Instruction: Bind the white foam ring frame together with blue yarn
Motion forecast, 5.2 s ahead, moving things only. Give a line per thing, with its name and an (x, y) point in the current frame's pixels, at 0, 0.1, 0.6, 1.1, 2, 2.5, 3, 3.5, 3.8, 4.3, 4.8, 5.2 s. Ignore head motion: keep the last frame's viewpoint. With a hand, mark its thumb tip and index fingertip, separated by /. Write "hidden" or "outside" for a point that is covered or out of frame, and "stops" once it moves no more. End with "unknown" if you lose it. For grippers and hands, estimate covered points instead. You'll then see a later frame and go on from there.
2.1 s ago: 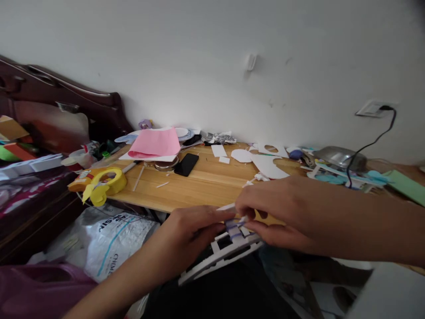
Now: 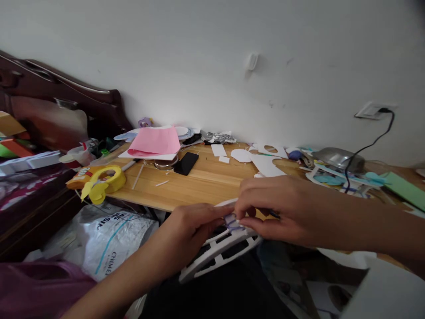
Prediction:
white foam ring frame: (222, 243) (223, 243) (223, 248) (224, 237) (226, 244) (225, 244) (227, 242) (227, 244) (226, 244) (230, 242) (231, 240) (229, 244)
blue yarn: (233, 224) (235, 226) (241, 238) (234, 230) (237, 231) (237, 232) (243, 232) (238, 231) (234, 236) (237, 237) (236, 235) (236, 240)
left hand: (222, 223)/(243, 210) (223, 224)/(244, 212) (227, 232)/(247, 225) (220, 227)/(239, 212) (228, 230)/(245, 219) (224, 230)/(243, 217) (223, 231)/(242, 214) (214, 227)/(242, 219) (216, 230)/(239, 219) (228, 229)/(241, 215) (224, 225)/(234, 200) (224, 225)/(231, 204)
right hand: (244, 222)/(242, 225) (245, 224)/(242, 226) (258, 228)/(256, 239) (262, 218)/(256, 219) (248, 227)/(250, 231) (245, 214)/(246, 221) (270, 222)/(266, 234) (264, 218)/(256, 223) (255, 229)/(248, 231) (257, 228)/(250, 234) (246, 229)/(239, 233) (260, 234)/(243, 242)

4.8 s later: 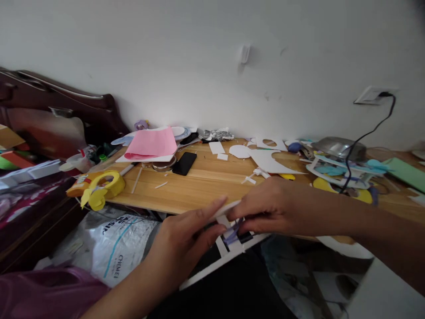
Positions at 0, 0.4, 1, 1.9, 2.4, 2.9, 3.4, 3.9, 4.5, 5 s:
white foam ring frame: (227, 242) (226, 245) (226, 249) (225, 248) (225, 247) (227, 259) (225, 246) (227, 257) (228, 243) (228, 249)
blue yarn: (232, 236) (230, 242) (234, 246) (242, 221) (236, 230) (233, 253) (227, 236) (228, 253) (228, 241) (226, 265)
left hand: (220, 226)/(228, 201) (220, 227)/(226, 204) (224, 231)/(230, 208) (212, 226)/(224, 210) (213, 229)/(224, 211) (206, 213)/(225, 219) (176, 233)/(188, 230) (202, 289)/(228, 239) (217, 246)/(233, 240) (207, 264)/(214, 264)
right hand: (242, 229)/(235, 233) (254, 235)/(238, 243) (241, 235)/(247, 239) (295, 187)/(295, 197) (280, 216)/(271, 219) (248, 230)/(252, 233) (232, 214)/(221, 213) (243, 220)/(226, 225) (248, 217)/(236, 225) unknown

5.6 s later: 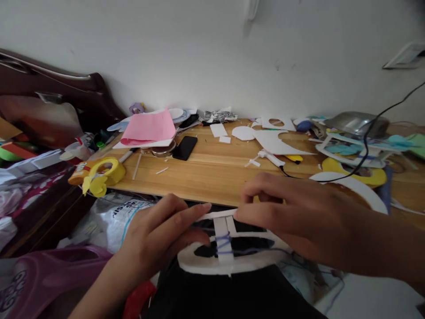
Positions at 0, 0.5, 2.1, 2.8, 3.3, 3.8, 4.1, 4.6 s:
white foam ring frame: (229, 242) (200, 196) hidden (186, 141) stops
blue yarn: (224, 244) (227, 179) hidden (238, 181) (238, 181) (238, 181) (234, 179) (235, 179)
dark-handled scissors: (255, 184) (255, 184) (255, 184) (285, 177) (294, 201) (218, 181) (211, 172) (215, 169)
left hand: (201, 231)/(204, 207) (173, 179)/(177, 177) unknown
right hand: (264, 209)/(237, 221) (239, 203)/(237, 179) (287, 187)/(284, 193) (300, 182)/(289, 176) (276, 213)/(267, 210) (223, 179)/(211, 192) (218, 167)/(203, 184) (218, 163)/(207, 177)

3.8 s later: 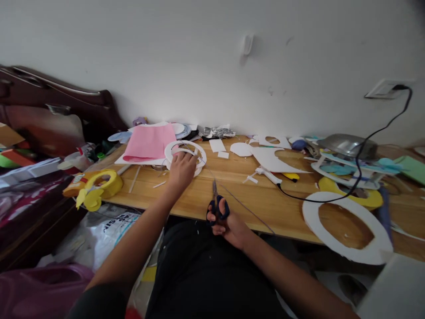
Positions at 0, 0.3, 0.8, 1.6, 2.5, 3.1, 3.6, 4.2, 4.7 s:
blue yarn: (234, 198) (233, 196) (233, 196) (233, 195) (228, 193) (228, 191) stops
dark-handled scissors: (216, 202) (208, 191) (213, 188) (213, 185) (207, 180) stops
left hand: (194, 162)/(198, 158) (199, 159)/(206, 160) (208, 168)/(210, 168) (206, 167)/(205, 169) stops
right hand: (221, 196)/(209, 210) (217, 183)/(201, 200) (216, 179)/(206, 193) (214, 178)/(206, 190) (209, 173)/(198, 186) (201, 177)/(194, 185) (197, 181)/(193, 185) stops

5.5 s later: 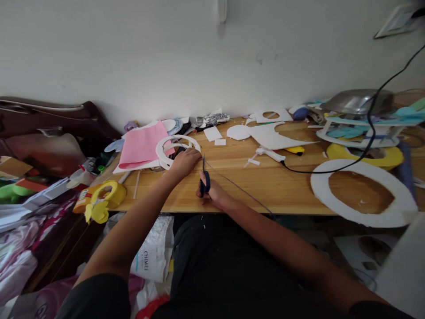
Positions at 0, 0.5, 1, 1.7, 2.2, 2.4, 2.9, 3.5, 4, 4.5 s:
white foam ring frame: (178, 152) (178, 152) (178, 152) (180, 155) (187, 164) (192, 169) stops
blue yarn: (226, 179) (226, 178) (225, 180) (225, 180) (232, 185) (237, 187) (234, 195) (215, 180) (211, 175) (213, 175)
dark-handled scissors: (205, 176) (204, 178) (203, 179) (202, 179) (215, 189) (224, 199) (223, 210) (228, 201) (221, 203) (228, 197)
left hand: (199, 159)/(202, 159) (200, 160)/(204, 158) (199, 157)/(200, 159) (198, 157)/(203, 148) (204, 163)/(207, 164) (213, 174)/(216, 174) (218, 183)/(222, 173) (211, 175)/(208, 170) stops
right hand: (194, 178)/(192, 182) (195, 178)/(193, 179) (193, 178)/(191, 181) (192, 179)/(191, 182) (207, 187)/(209, 202) (217, 199)/(217, 214) (219, 214)/(216, 224) (224, 204)/(218, 213) (212, 208)/(215, 220) (229, 194)/(219, 211)

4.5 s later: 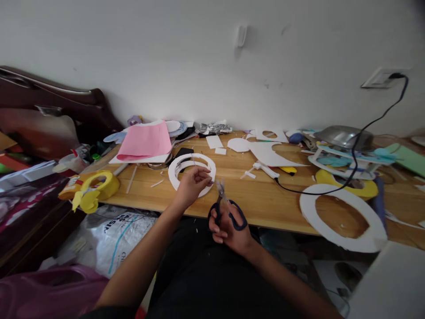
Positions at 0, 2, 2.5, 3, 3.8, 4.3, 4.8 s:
blue yarn: (213, 181) (220, 183) (226, 196) (227, 197) (215, 186) (216, 184) (218, 183)
dark-handled scissors: (224, 204) hidden hidden hidden (232, 190) (234, 188) (230, 188)
left hand: (214, 179)/(209, 172) (205, 175)/(206, 176) (202, 172)/(203, 172) (206, 176)/(207, 176) (206, 176)/(209, 172) (205, 176)/(209, 172) (212, 180)/(211, 171)

